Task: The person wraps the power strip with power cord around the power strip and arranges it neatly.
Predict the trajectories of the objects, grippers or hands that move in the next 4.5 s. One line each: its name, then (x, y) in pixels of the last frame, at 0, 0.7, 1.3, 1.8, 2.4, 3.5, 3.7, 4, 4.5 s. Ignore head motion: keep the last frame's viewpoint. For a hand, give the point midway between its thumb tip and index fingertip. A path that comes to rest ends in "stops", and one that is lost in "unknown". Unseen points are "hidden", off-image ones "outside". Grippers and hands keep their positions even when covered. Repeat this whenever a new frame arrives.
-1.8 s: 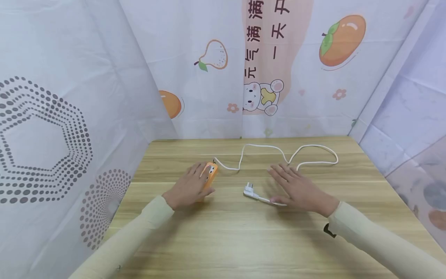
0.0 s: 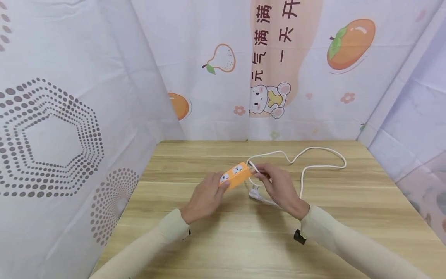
orange power strip with white cord: (233, 177) (230, 182) (236, 210) (234, 188) (227, 175) (236, 193) (227, 183) (224, 182) (224, 190)
left hand: (226, 180) (228, 182) (232, 216) (231, 195) (225, 174) (229, 200) (225, 188) (223, 180) (224, 191)
right hand: (253, 173) (254, 183) (250, 199) (249, 183) (249, 192) (249, 185) (249, 183) (250, 186) (252, 193)

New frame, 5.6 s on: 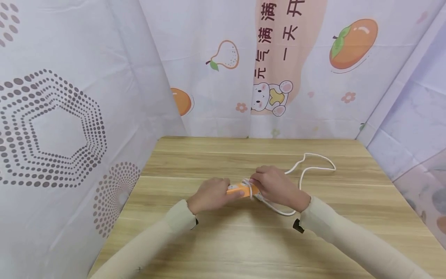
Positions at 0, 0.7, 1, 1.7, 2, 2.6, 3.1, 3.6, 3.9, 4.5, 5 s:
orange power strip with white cord: (238, 190) (238, 175) (231, 170) (238, 182) (241, 191) (245, 200) (239, 186) (237, 171) (236, 171) (236, 174) (241, 186)
left hand: (233, 197) (234, 181) (231, 173) (238, 184) (239, 196) (241, 204) (234, 194) (232, 182) (231, 178) (236, 176) (242, 191)

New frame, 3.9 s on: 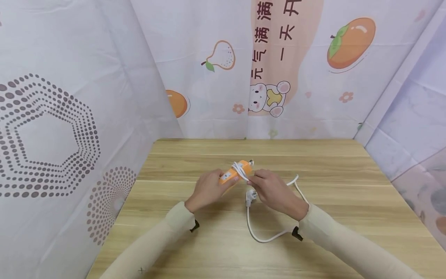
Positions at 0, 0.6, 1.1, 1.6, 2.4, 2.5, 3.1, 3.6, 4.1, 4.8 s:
orange power strip with white cord: (233, 174) (234, 177) (239, 190) (249, 210) (240, 188) (238, 185) (234, 172) (235, 172) (237, 169) (241, 181)
left hand: (229, 182) (234, 180) (240, 195) (242, 216) (234, 197) (232, 195) (229, 181) (230, 182) (234, 179) (240, 185)
right hand: (247, 184) (250, 186) (256, 188) (251, 198) (250, 188) (249, 187) (250, 185) (250, 188) stops

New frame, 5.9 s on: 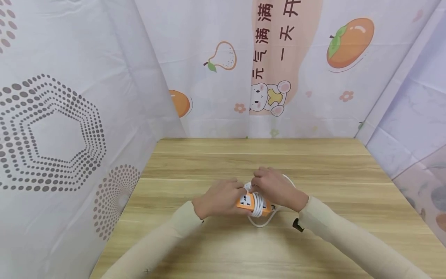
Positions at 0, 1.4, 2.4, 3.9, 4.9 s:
orange power strip with white cord: (252, 204) (239, 167) (248, 189) (238, 169) (243, 173)
left hand: (245, 208) (238, 174) (247, 195) (233, 181) (240, 176)
right hand: (251, 192) (252, 184) (256, 184) (248, 184) (252, 186)

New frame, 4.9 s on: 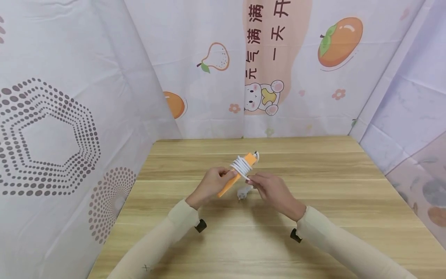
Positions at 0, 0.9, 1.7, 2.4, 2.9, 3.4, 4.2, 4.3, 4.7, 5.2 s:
orange power strip with white cord: (238, 172) (248, 201) (246, 193) (241, 185) (240, 170) (238, 167) (245, 174) (246, 174) (245, 182) (246, 189)
left hand: (235, 176) (242, 207) (239, 200) (233, 191) (234, 180) (235, 175) (241, 185) (242, 185) (241, 189) (240, 194)
right hand: (246, 185) (247, 189) (244, 185) (245, 181) (244, 188) (242, 185) (243, 184) (244, 185) (249, 189) (259, 176)

